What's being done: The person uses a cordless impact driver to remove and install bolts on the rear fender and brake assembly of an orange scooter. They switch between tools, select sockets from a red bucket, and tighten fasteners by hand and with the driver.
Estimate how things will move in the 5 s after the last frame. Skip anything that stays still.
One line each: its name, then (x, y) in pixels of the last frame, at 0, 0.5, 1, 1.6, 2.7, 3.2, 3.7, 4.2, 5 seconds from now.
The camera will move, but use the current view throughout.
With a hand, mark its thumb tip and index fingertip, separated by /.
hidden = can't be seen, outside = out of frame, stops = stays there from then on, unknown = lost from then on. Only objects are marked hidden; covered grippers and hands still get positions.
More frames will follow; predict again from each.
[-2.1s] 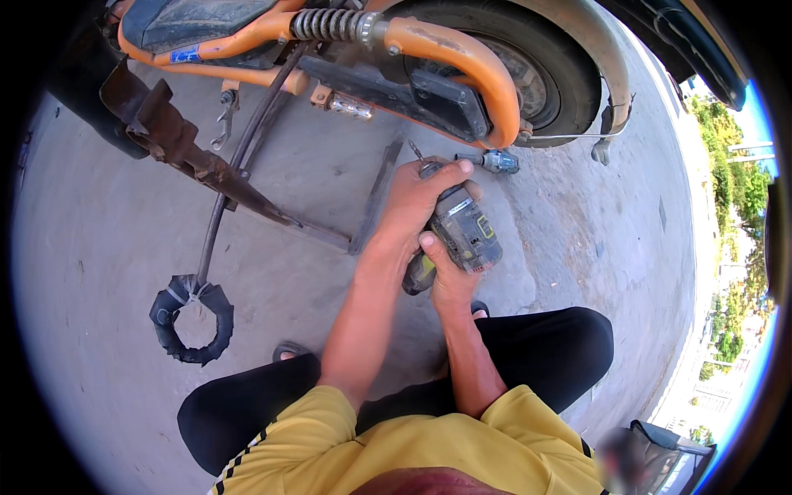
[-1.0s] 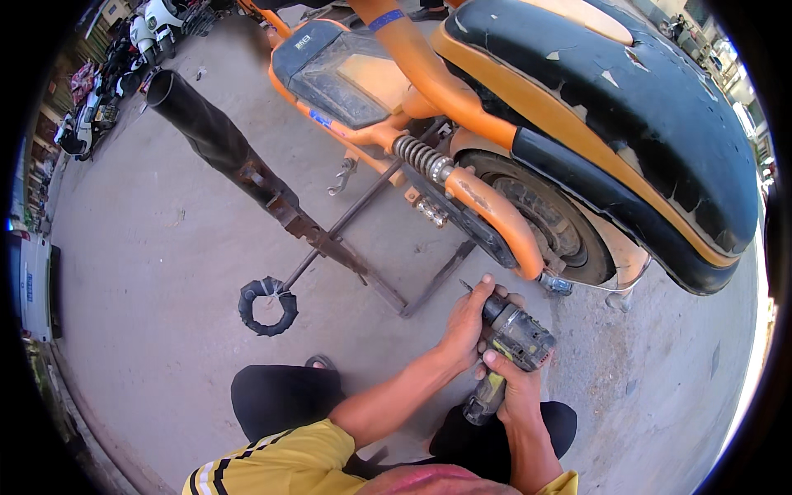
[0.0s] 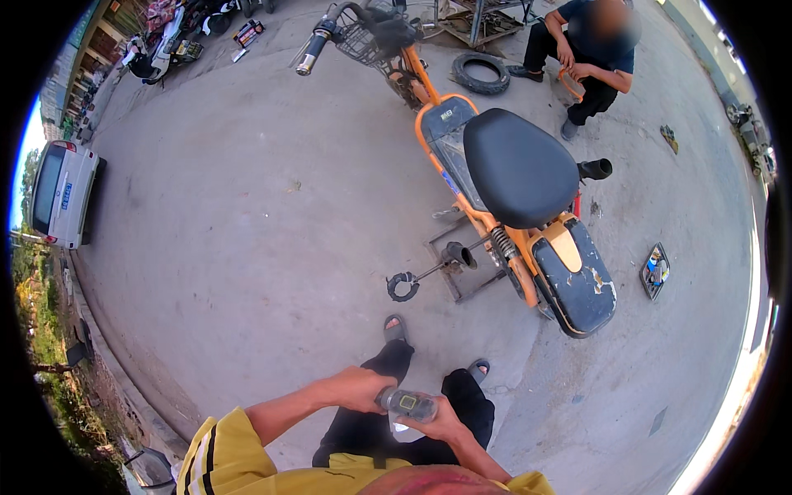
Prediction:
grey and green cordless drill: (407, 403) (294, 384) (168, 303) (116, 183) (196, 26) outside outside outside (317, 6)
left hand: (383, 407)/(386, 393) (267, 375)/(261, 366) (160, 286)/(146, 282) (115, 180)/(107, 174) (196, 29)/(196, 21) outside outside outside outside
right hand: (398, 420)/(401, 400) (286, 407)/(293, 378) (175, 317)/(155, 282) (119, 193)/(115, 176) (195, 26)/(197, 18) outside outside outside outside/(311, 6)

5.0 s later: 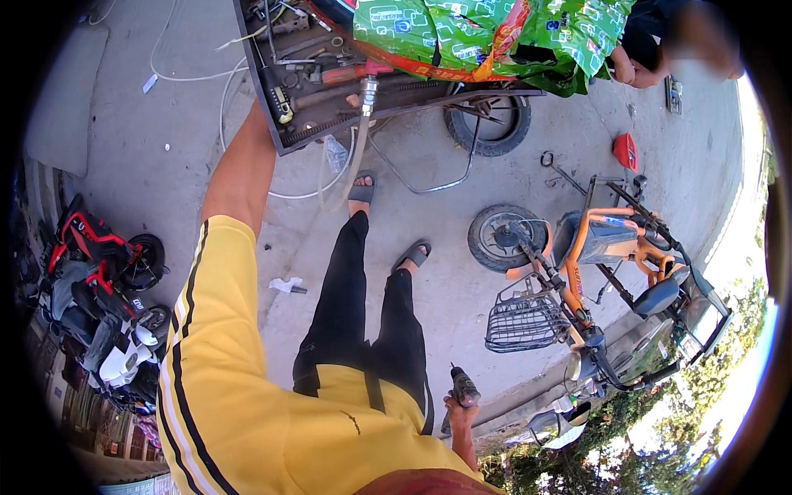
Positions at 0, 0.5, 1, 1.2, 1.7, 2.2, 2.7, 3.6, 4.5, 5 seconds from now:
grey and green cordless drill: (463, 389) (448, 388) (420, 391) (407, 403) (406, 411) (422, 420) (465, 412) (492, 396) (552, 386) (576, 380)
green artificial turf mat: hidden (216, 89) (231, 227) (270, 280) (344, 326) (381, 351) (419, 411) (401, 399) (527, 357) (542, 362)
left hand: (293, 53)/(308, 53) (211, 91)/(220, 80) (198, 233)/(194, 219) (234, 275)/(233, 262) (314, 333)/(318, 321) (366, 354)/(360, 347) (398, 429)/(393, 427) (388, 400)/(386, 393) (518, 354)/(521, 347) (530, 368)/(531, 360)
right hand: (448, 399)/(454, 393) (431, 398)/(436, 392) (406, 397)/(410, 393) (398, 406)/(401, 403) (395, 414)/(397, 411) (414, 421)/(416, 419) (456, 415)/(459, 412) (484, 401)/(485, 400) (502, 412)/(500, 411) (571, 385)/(570, 385)

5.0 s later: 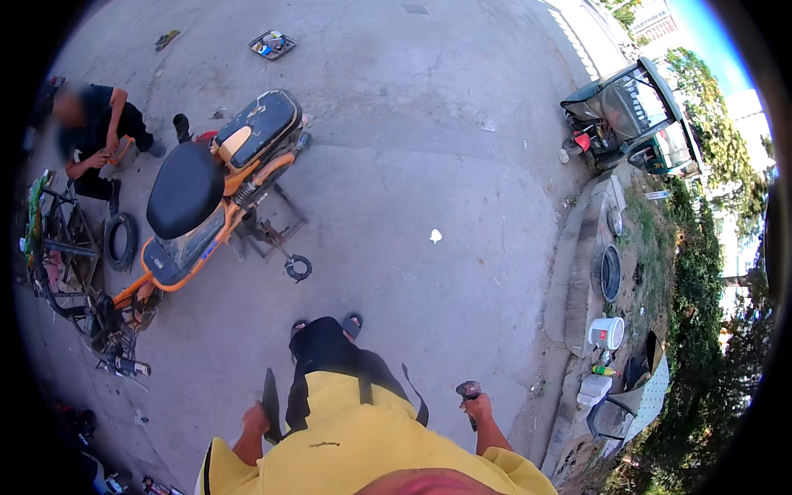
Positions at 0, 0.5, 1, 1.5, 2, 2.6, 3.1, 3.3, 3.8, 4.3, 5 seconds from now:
grey and green cordless drill: (469, 392) (465, 247) (396, 192) (371, 158) (343, 171) (325, 214) (351, 198) (348, 178) (330, 159) (317, 189) (310, 180)
green artificial turf mat: (271, 403) (324, 352) (372, 303) (411, 263) (383, 239) (364, 251) stops
left hand: (265, 420)/(257, 407) (352, 399)/(338, 396) (387, 352)/(385, 349) (391, 283)/(392, 279) (373, 250)/(370, 246) (392, 293)/(383, 294) (417, 294)/(405, 299) (418, 296)/(406, 300) (392, 320)/(389, 322) (344, 256)/(343, 251) (305, 179)/(296, 177)
right hand: (459, 407)/(465, 406) (464, 266)/(463, 261) (400, 201)/(399, 202) (377, 165)/(378, 165) (353, 176)/(353, 175) (335, 227)/(332, 224) (355, 208)/(347, 203) (349, 191)/(342, 185) (333, 172)/(325, 164) (324, 189)/(310, 186) (309, 193)/(308, 181)

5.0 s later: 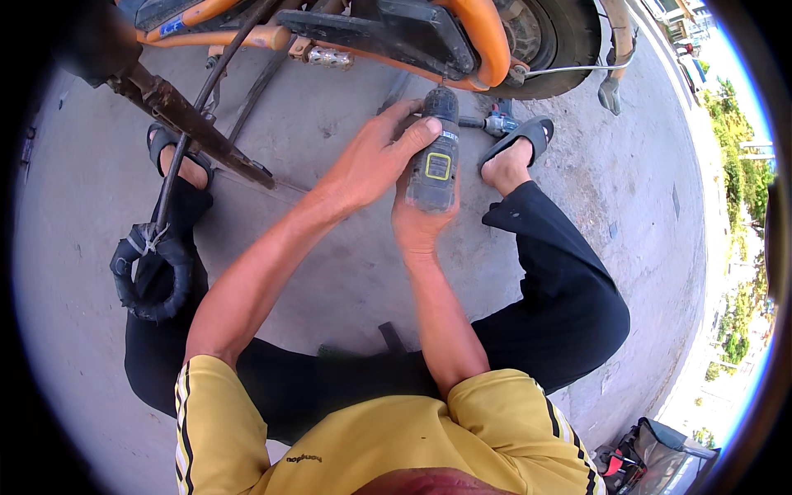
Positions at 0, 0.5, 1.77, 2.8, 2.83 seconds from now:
grey and green cordless drill: (434, 155) (422, 149) (400, 164) (397, 147) (397, 148)
left hand: (435, 126)/(421, 110) (433, 134)/(418, 106) (422, 49)/(397, 1) (424, 43)/outside (424, 43)/(401, 0)
right hand: (397, 173)/(428, 151) (387, 163)/(431, 134) (365, 183)/(405, 144) (352, 167)/(419, 127) (352, 168)/(419, 128)

